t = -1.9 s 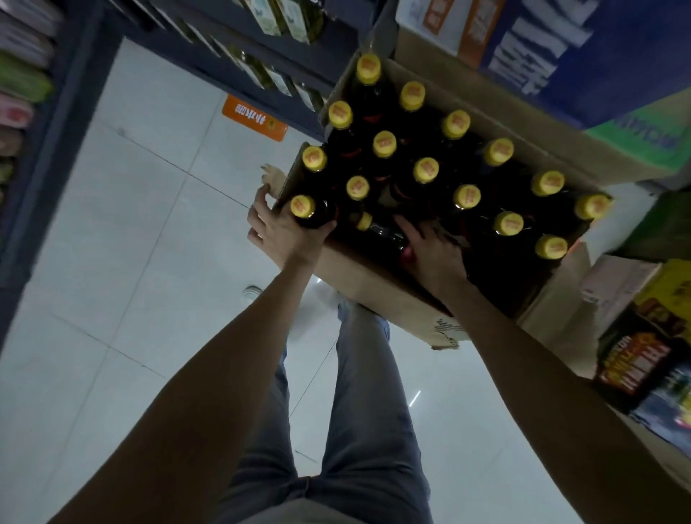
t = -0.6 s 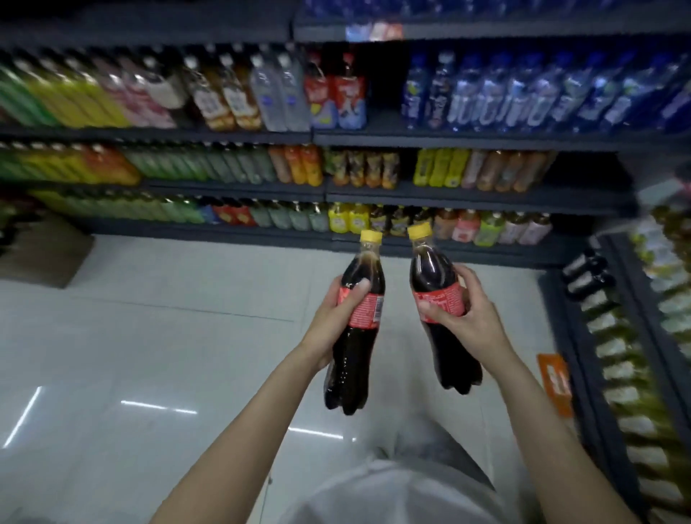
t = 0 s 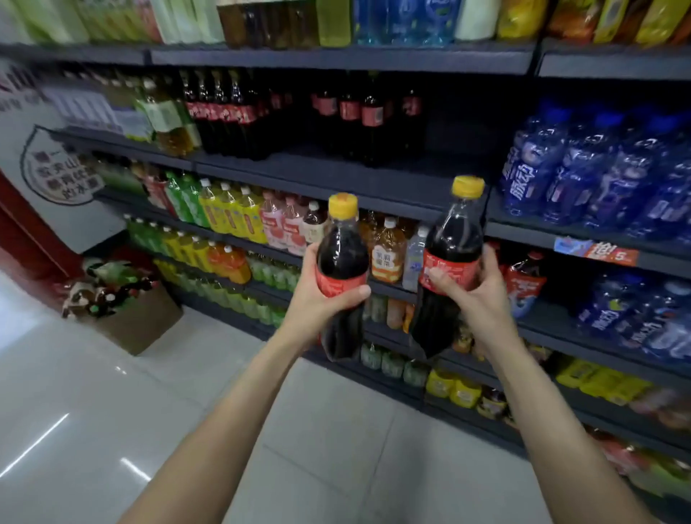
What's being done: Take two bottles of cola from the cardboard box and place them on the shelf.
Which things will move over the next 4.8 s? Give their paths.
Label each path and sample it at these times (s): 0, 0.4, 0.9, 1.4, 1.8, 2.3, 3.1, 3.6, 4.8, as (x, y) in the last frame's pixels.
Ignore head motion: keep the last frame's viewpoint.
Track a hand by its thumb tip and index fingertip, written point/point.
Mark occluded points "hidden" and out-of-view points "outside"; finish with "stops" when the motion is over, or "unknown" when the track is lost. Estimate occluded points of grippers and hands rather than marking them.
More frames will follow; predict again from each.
yellow-capped cola bottle: (342, 279) (360, 141) (395, 120) (410, 115) stops
yellow-capped cola bottle: (448, 270) (412, 142) (439, 122) (439, 109) (439, 114) stops
left hand: (371, 295)/(341, 245) (377, 154)/(355, 124) (411, 123)/(386, 107) (418, 134)/(399, 99) (417, 148)/(395, 113) (410, 166)/(416, 157) outside outside unknown
right hand: (426, 276)/(451, 244) (397, 160)/(428, 119) (422, 130)/(453, 108) (429, 111)/(453, 93) (434, 134)/(460, 107) (439, 164)/(446, 161) outside unknown

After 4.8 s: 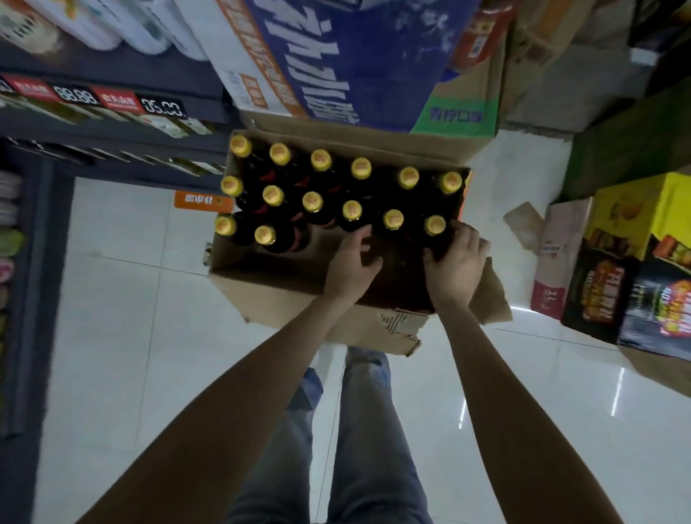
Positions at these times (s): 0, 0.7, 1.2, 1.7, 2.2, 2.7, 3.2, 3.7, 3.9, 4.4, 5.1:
yellow-capped cola bottle: (391, 231) (399, 251) (198, 370) outside outside hidden hidden hidden hidden hidden hidden
yellow-capped cola bottle: (432, 237) (444, 243) (324, 276) outside outside hidden hidden hidden outside outside outside
left hand: (378, 259)/(370, 228) (410, 255)/(382, 225) (222, 372)/(161, 341) outside outside unknown
right hand: (431, 249)/(455, 225) (424, 247)/(456, 212) (297, 299)/(307, 218) outside outside unknown

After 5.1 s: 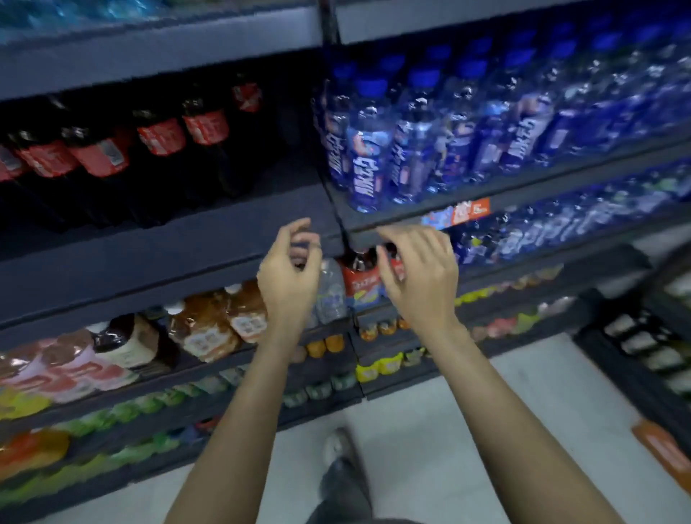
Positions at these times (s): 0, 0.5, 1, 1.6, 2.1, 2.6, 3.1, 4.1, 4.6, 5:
yellow-capped cola bottle: outside outside outside outside outside outside outside (305, 299) (203, 171) (205, 147)
yellow-capped cola bottle: outside outside outside outside outside outside outside (460, 247) (268, 137) (252, 118)
left hand: (310, 238)/(308, 222) (607, 478)/(613, 470) outside outside outside outside outside (340, 284)/(244, 265) (228, 156)/(170, 151) (228, 139)/(168, 125)
right hand: (387, 241)/(386, 231) outside outside outside outside outside outside (433, 289)/(438, 206) (243, 147)/(271, 113) (236, 121)/(264, 86)

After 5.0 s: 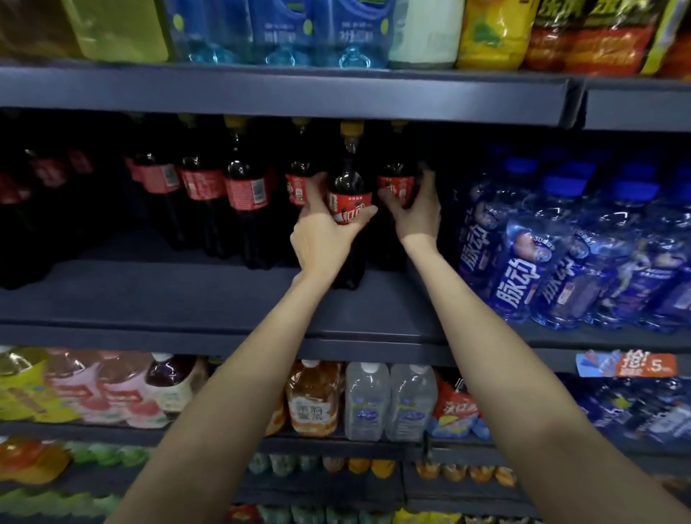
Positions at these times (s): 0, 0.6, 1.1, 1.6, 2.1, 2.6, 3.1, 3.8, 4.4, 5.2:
left hand: (375, 203)/(320, 178) (364, 231)/(309, 179) (383, 309)/(378, 289) outside unknown
right hand: (380, 190)/(417, 166) (392, 230)/(425, 183) (479, 304)/(482, 285) unknown

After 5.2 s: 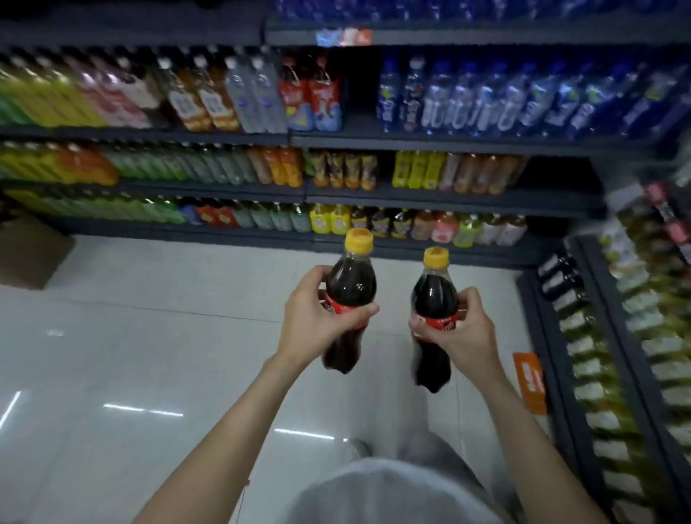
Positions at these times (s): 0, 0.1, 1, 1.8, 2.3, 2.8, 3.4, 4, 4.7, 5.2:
yellow-capped cola bottle: (349, 303) (302, 246) outside outside outside stops
yellow-capped cola bottle: (433, 320) (393, 273) outside outside outside stops
left hand: (377, 310)/(346, 281) (330, 255)/(300, 228) outside outside outside outside (305, 248)/(313, 243) (500, 476)/(509, 481) outside outside
right hand: (410, 323)/(446, 309) (373, 281)/(402, 259) outside outside outside outside (338, 294)/(360, 285) outside outside outside

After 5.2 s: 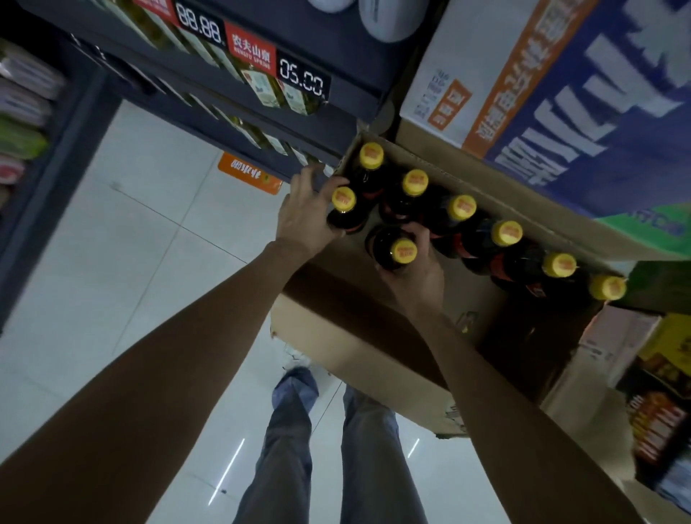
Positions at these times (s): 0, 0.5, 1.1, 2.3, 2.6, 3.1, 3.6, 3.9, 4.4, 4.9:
yellow-capped cola bottle: (347, 211) (302, 243) outside hidden hidden hidden hidden hidden hidden hidden
yellow-capped cola bottle: (390, 247) (454, 272) outside hidden hidden hidden hidden hidden hidden hidden
left hand: (343, 230)/(341, 179) (337, 264)/(280, 216) outside unknown
right hand: (379, 265)/(404, 230) (418, 291)/(474, 242) outside unknown

